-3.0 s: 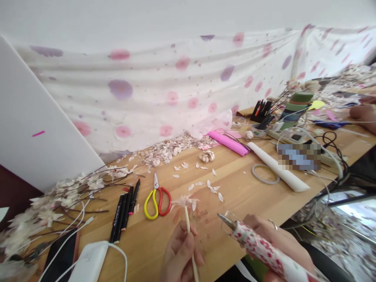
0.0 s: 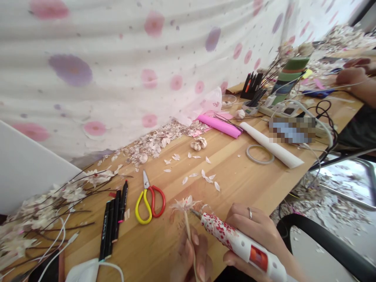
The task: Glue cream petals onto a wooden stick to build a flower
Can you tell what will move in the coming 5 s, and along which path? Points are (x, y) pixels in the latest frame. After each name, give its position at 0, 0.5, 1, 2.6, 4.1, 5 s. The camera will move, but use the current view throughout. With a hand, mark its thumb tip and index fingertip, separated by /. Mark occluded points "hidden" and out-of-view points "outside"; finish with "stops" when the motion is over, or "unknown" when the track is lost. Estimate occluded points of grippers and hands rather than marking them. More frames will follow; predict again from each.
wooden stick with cream petal flower: (189, 230) (191, 229) (185, 229) (165, 225) stops
white glue gun with red pattern: (242, 245) (238, 243) (239, 241) (254, 165) stops
left hand: (185, 242)/(190, 246) (190, 240)/(201, 226) (183, 240)/(192, 242) (166, 229)/(167, 229) (164, 230)/(167, 230) (167, 233)/(167, 232)
right hand: (223, 269)/(231, 242) (221, 266)/(228, 241) (223, 261)/(224, 236) unknown

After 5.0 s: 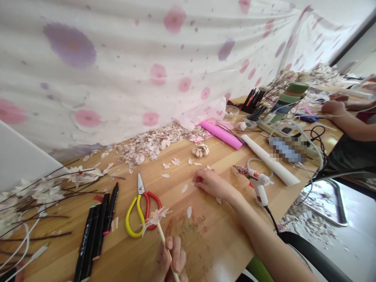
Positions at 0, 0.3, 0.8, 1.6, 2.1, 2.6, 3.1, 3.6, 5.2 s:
wooden stick with cream petal flower: (164, 240) (164, 239) (164, 240) (164, 243) (167, 244) (169, 245) (169, 244) (174, 258) hidden
cream petal: (193, 184) (194, 181) (196, 177) (190, 200) (186, 217) (186, 217) (186, 217) (186, 217) hidden
cream petal: (189, 211) (189, 211) (189, 211) hidden hidden hidden (216, 199) (216, 208) (232, 271)
left hand: (165, 252)/(166, 251) (165, 250)/(166, 248) (166, 247)/(165, 245) (164, 249)/(164, 245) (168, 249)/(166, 246) (170, 250)/(167, 248) (169, 248)/(170, 247) (172, 251)/(173, 255) unknown
right hand: (192, 183)/(192, 178) (191, 181)/(191, 178) (194, 172)/(192, 170) (184, 221)/(186, 221) (204, 209)/(202, 207) (216, 199)/(216, 201) (217, 199)/(220, 202) (217, 206)/(217, 209) (235, 271)/(234, 267)

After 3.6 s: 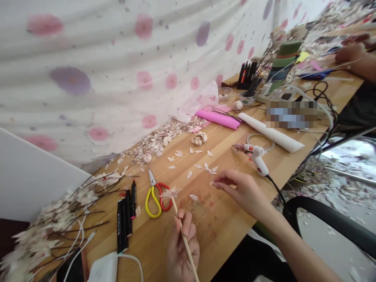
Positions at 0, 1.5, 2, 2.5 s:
cream petal: (212, 183) (205, 212) (205, 209) hidden
right hand: (214, 182)/(215, 184) (214, 216)/(211, 213) (214, 212)/(210, 204) (213, 208)/(217, 196)

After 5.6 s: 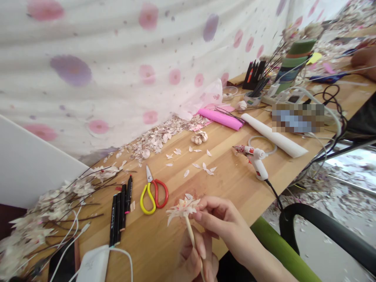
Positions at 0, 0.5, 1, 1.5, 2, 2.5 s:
wooden stick with cream petal flower: hidden hidden (192, 225) (208, 230) stops
right hand: (191, 210)/(192, 222) (244, 196)/(243, 204) (261, 188)/(270, 222) (204, 210)/(211, 231) (206, 208)/(213, 228) (203, 209)/(210, 228)

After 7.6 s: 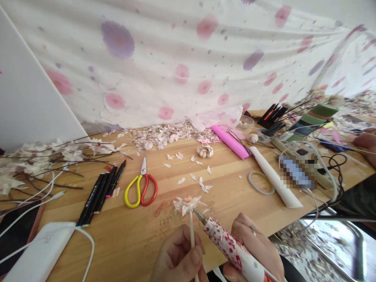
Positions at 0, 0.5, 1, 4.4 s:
white glue gun with red pattern: (234, 251) (231, 250) (230, 252) (253, 192)
right hand: (227, 271)/(237, 257) (222, 269)/(232, 256) (217, 271)/(228, 260) (165, 164)/(166, 160)

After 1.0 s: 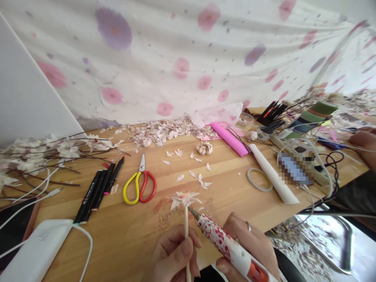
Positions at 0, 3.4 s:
white glue gun with red pattern: (230, 249) (252, 189)
right hand: (217, 268)/(227, 256) (164, 161)/(165, 157)

